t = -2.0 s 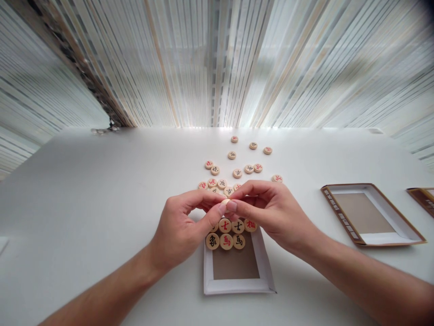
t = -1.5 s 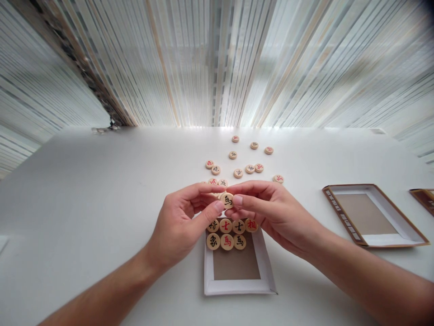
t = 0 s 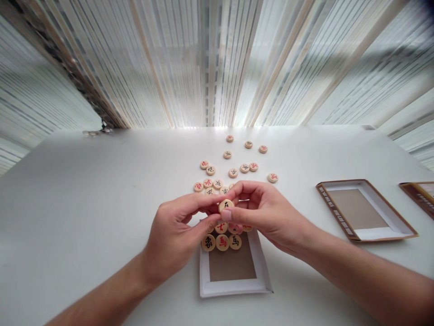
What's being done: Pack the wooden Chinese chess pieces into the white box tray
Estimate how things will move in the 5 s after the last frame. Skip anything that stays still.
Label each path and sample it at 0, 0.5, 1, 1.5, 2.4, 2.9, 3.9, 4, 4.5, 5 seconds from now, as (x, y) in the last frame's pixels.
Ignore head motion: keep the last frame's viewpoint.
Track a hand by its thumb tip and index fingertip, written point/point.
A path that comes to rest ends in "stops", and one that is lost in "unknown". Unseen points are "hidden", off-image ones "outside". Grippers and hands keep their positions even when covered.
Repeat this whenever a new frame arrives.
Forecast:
wooden chess piece with black horse character: (227, 208) (225, 209) (225, 209) (224, 209) (226, 204) (223, 200) (221, 198) (221, 199) (220, 200) (221, 204)
left hand: (224, 215)/(234, 200) (226, 220)/(234, 201) (225, 218)/(229, 201) (226, 218)/(227, 199) (221, 210)/(229, 202) (215, 206)/(223, 198) (226, 207)/(221, 193) (224, 208)/(220, 194) (220, 205)/(220, 192) (227, 207)/(231, 194)
right hand: (218, 228)/(225, 207) (219, 219)/(228, 218) (225, 226)/(228, 216) (226, 234)/(219, 212) (217, 227)/(218, 210) (220, 214)/(213, 197) (221, 212)/(215, 190) (222, 214)/(217, 192) (221, 223)/(218, 193) (219, 223)/(215, 198)

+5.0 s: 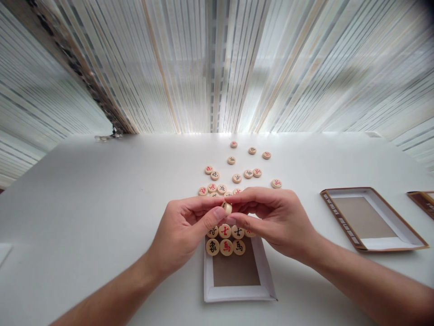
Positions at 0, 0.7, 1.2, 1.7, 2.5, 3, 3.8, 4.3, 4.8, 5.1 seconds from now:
wooden chess piece with black horse character: (227, 208) (224, 210) (230, 211) (229, 210) (229, 213) (226, 213) (230, 228) (250, 247) (241, 247) (240, 247)
left hand: (232, 211)/(236, 199) (226, 199)/(239, 215) (233, 208)/(242, 214) (233, 211)/(232, 190) (234, 215)/(233, 195) (227, 214)/(233, 194) (229, 218)/(234, 199) (207, 194)/(214, 188) (214, 201)/(217, 190) (215, 201)/(217, 190)
right hand: (225, 227)/(221, 203) (221, 227)/(219, 208) (221, 228)/(226, 210) (228, 209)/(223, 199) (228, 220)/(224, 201) (229, 226)/(219, 210) (233, 240)/(223, 230) (256, 253)/(248, 249) (248, 253)/(240, 251) (248, 254)/(243, 259)

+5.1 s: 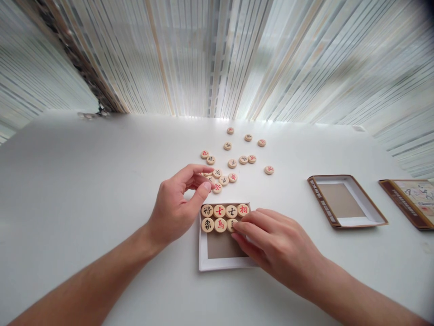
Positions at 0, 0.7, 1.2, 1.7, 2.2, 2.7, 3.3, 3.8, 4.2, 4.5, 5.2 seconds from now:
left hand: (211, 182)/(213, 173) (199, 174)/(204, 170) (194, 170)/(198, 170) (197, 174)/(202, 175) (200, 177)/(204, 178) (202, 179)/(207, 180) (203, 179)/(208, 182) (203, 180)/(208, 182) (203, 180)/(209, 182) (202, 179)/(208, 182) (200, 176)/(204, 177)
right hand: (240, 231)/(235, 236) (262, 191)/(265, 204) (251, 179)/(247, 181) (243, 173)/(239, 175) (243, 174)/(238, 177) (243, 174)/(239, 180) (241, 174)/(239, 181) (241, 175)/(237, 181) (241, 175)/(237, 181) (241, 175)/(237, 181) (243, 171)/(238, 182)

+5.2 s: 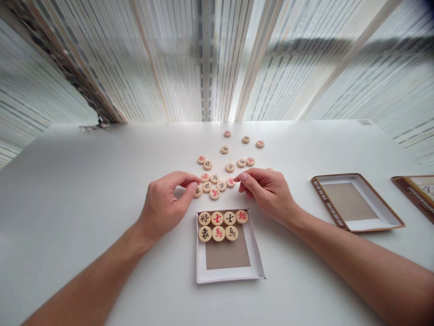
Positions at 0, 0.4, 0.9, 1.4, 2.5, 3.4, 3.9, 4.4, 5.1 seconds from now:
left hand: (195, 182)/(200, 183) (194, 181)/(199, 183) (195, 181)/(199, 183) (193, 179)/(198, 182) (190, 179)/(196, 176) (192, 184)/(200, 181) (191, 185)/(193, 184) (190, 188)/(191, 190) (198, 190)/(196, 190)
right hand: (240, 175)/(235, 187) (240, 173)/(240, 190) (243, 170)/(241, 190) (243, 170)/(241, 190) (242, 174)/(237, 180) (238, 180)/(232, 184) (294, 155)/(269, 163) (318, 139)/(288, 149) (303, 141)/(282, 153)

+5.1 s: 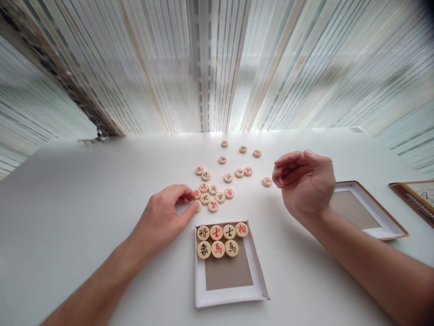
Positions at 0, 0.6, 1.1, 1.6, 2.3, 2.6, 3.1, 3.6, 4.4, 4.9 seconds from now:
wooden chess piece with red chariot character: (224, 144) (224, 144) (224, 144) (224, 144) (224, 144) (224, 144) (224, 144) (224, 143) (224, 221) (239, 258)
left hand: (196, 203)/(195, 203) (193, 203)/(196, 205) (192, 196)/(194, 201) (200, 186)/(202, 186) unknown
right hand: (299, 153)/(279, 165) (275, 172)/(258, 185) (261, 180)/(252, 197) (247, 177)/(244, 188) (248, 176)/(243, 178) (248, 177)/(242, 180) (246, 178)/(241, 180) (244, 177)/(239, 180) (226, 239)/(234, 243) (240, 255)/(239, 271)

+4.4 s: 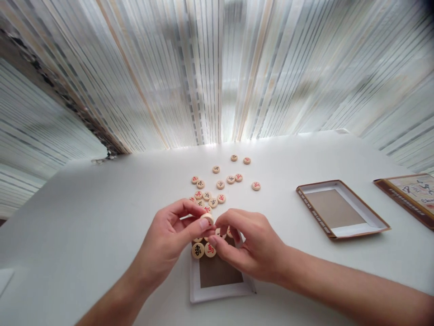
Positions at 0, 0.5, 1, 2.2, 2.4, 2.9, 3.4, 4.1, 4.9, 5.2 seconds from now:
wooden chess piece with red chariot character: (207, 220) (218, 249) (231, 260) (232, 260) (234, 262) (239, 272) (240, 272) (241, 272) (238, 270) (242, 275)
left hand: (213, 218)/(206, 216) (225, 254)/(226, 243) (238, 261)/(236, 258) (241, 272)/(245, 236) (240, 277)/(242, 244) (243, 290)/(259, 268) (239, 285)/(250, 263) (240, 284)/(251, 263) (238, 282)/(249, 262) (240, 286)/(249, 265)
right hand: (212, 236)/(220, 240) (222, 248)/(223, 263) (232, 264)/(237, 274) (234, 260)/(230, 254) (233, 273)/(228, 256) (231, 297)/(243, 281) (234, 307)/(244, 275) (236, 310)/(243, 276) (239, 292)/(241, 274) (238, 323)/(243, 276)

